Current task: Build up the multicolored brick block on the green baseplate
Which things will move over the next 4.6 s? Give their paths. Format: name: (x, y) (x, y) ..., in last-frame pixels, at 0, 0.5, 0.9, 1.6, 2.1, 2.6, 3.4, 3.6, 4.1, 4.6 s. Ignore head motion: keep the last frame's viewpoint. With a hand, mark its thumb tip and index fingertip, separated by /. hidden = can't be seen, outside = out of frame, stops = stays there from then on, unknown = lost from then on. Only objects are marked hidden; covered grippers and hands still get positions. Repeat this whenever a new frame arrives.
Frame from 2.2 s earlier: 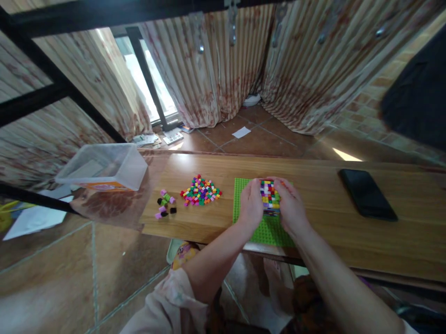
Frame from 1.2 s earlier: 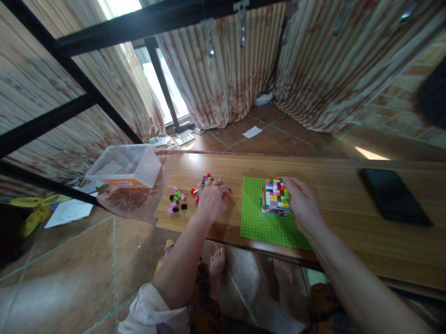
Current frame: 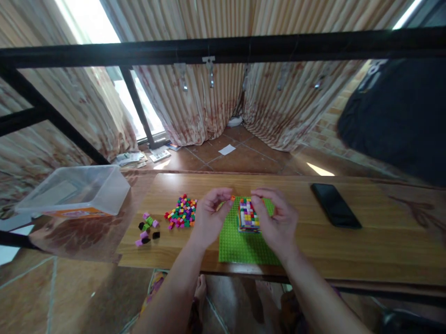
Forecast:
small orange brick: (232, 198) (247, 195) (257, 196) (268, 193) (257, 196) (243, 201) (243, 202) (243, 202) (243, 202) hidden
left hand: (233, 202)/(232, 194) (246, 203)/(245, 189) (252, 204)/(250, 191) (239, 202)/(245, 198) (239, 204)/(243, 196) (237, 203)/(244, 197) (239, 205)/(246, 196) (240, 204)/(245, 196) (238, 204)/(243, 193) (241, 202)/(247, 194)
right hand: (257, 198)/(252, 195) (246, 201)/(244, 197) (260, 196)/(259, 196) (267, 193)/(265, 189) (257, 201)/(255, 197) (247, 203)/(242, 202) (249, 202)/(244, 200) stops

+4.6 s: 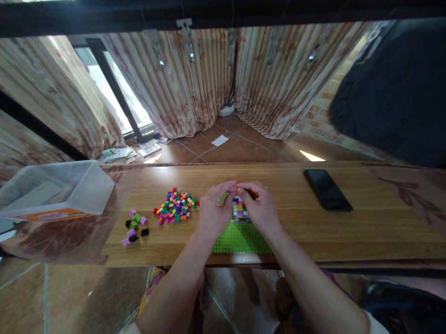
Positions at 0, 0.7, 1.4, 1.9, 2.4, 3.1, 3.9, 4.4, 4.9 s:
left hand: (232, 194)/(238, 184) (232, 195)/(231, 181) (184, 195)/(191, 187) (196, 206)/(204, 202) (195, 204)/(203, 205) (230, 193)/(235, 191) (234, 196)/(238, 195) (233, 197)/(238, 197) (236, 196)/(239, 193)
right hand: (240, 190)/(235, 189) (235, 190)/(233, 190) (258, 182)/(252, 185) (263, 184)/(258, 186) (260, 185)/(257, 187) (257, 182)/(254, 184) (257, 183)/(253, 184) stops

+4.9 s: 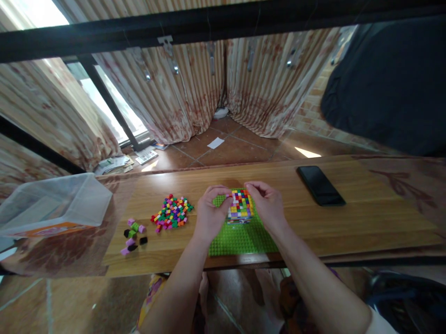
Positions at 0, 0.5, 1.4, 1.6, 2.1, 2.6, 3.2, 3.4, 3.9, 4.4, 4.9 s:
small green brick: hidden hidden hidden hidden hidden (217, 197) (225, 198) (226, 197) (226, 196) hidden hidden
left hand: (230, 198)/(232, 195) (234, 200)/(230, 193) (188, 200)/(192, 196) (176, 207)/(184, 203) (190, 211)/(195, 209) (221, 202)/(219, 196) (224, 202)/(228, 193) (225, 201)/(227, 189) (225, 200)/(226, 188) (225, 200)/(228, 189) (223, 202)/(228, 192)
right hand: (246, 185)/(243, 186) (232, 193)/(231, 190) (242, 187)/(240, 188) (251, 184)/(250, 185) (247, 187)/(246, 187) (248, 186)/(243, 187) (247, 186)/(242, 187) (246, 185)/(242, 187) (247, 185)/(242, 187) (239, 199)/(226, 199) (239, 198)/(226, 199)

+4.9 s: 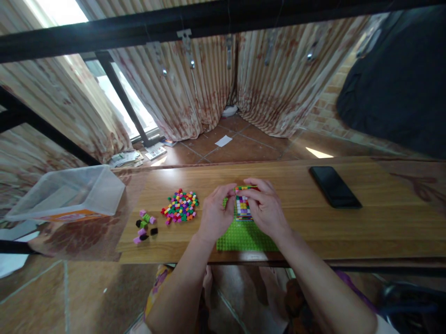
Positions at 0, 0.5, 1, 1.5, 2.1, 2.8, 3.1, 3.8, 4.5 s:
left hand: (233, 197)/(238, 188) (180, 193)/(181, 184) (188, 189)/(188, 191) (191, 196)/(196, 192) (191, 200)/(202, 197) (199, 207)/(204, 199) (200, 204)/(205, 203) (202, 198)/(207, 198) (242, 195)/(242, 193)
right hand: (249, 195)/(236, 195) (259, 190)/(249, 188) (265, 189)/(257, 188) (265, 190)/(257, 188) (264, 189)/(257, 189) (264, 190)/(256, 189) (264, 190)/(255, 189) (263, 187)/(255, 186) (240, 191)/(233, 188)

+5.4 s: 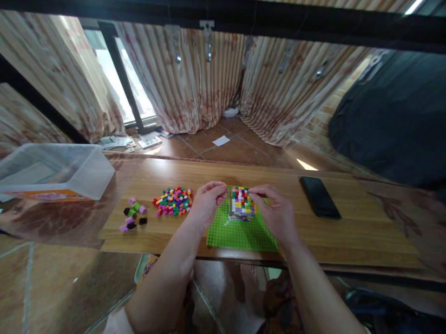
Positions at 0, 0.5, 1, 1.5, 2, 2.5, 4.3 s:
left hand: (228, 187)/(225, 187) (232, 189)/(229, 191) (232, 191)/(230, 192) (232, 193)/(229, 193) (230, 191)/(228, 192) (227, 191)/(224, 191) (238, 205)/(248, 203)

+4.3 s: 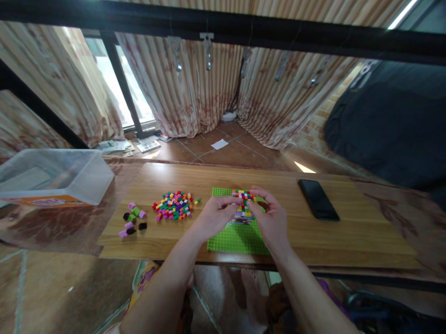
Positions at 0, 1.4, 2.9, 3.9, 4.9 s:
small yellow brick: hidden hidden (211, 190) (249, 188) hidden
left hand: (239, 208)/(248, 207) (242, 211)/(250, 205) (203, 180)/(217, 180) (212, 184)/(220, 187) (242, 200)/(237, 196)
right hand: (250, 202)/(249, 194) (249, 200)/(251, 193) (257, 193)/(255, 189) (250, 190)/(247, 189) (244, 198)/(245, 189)

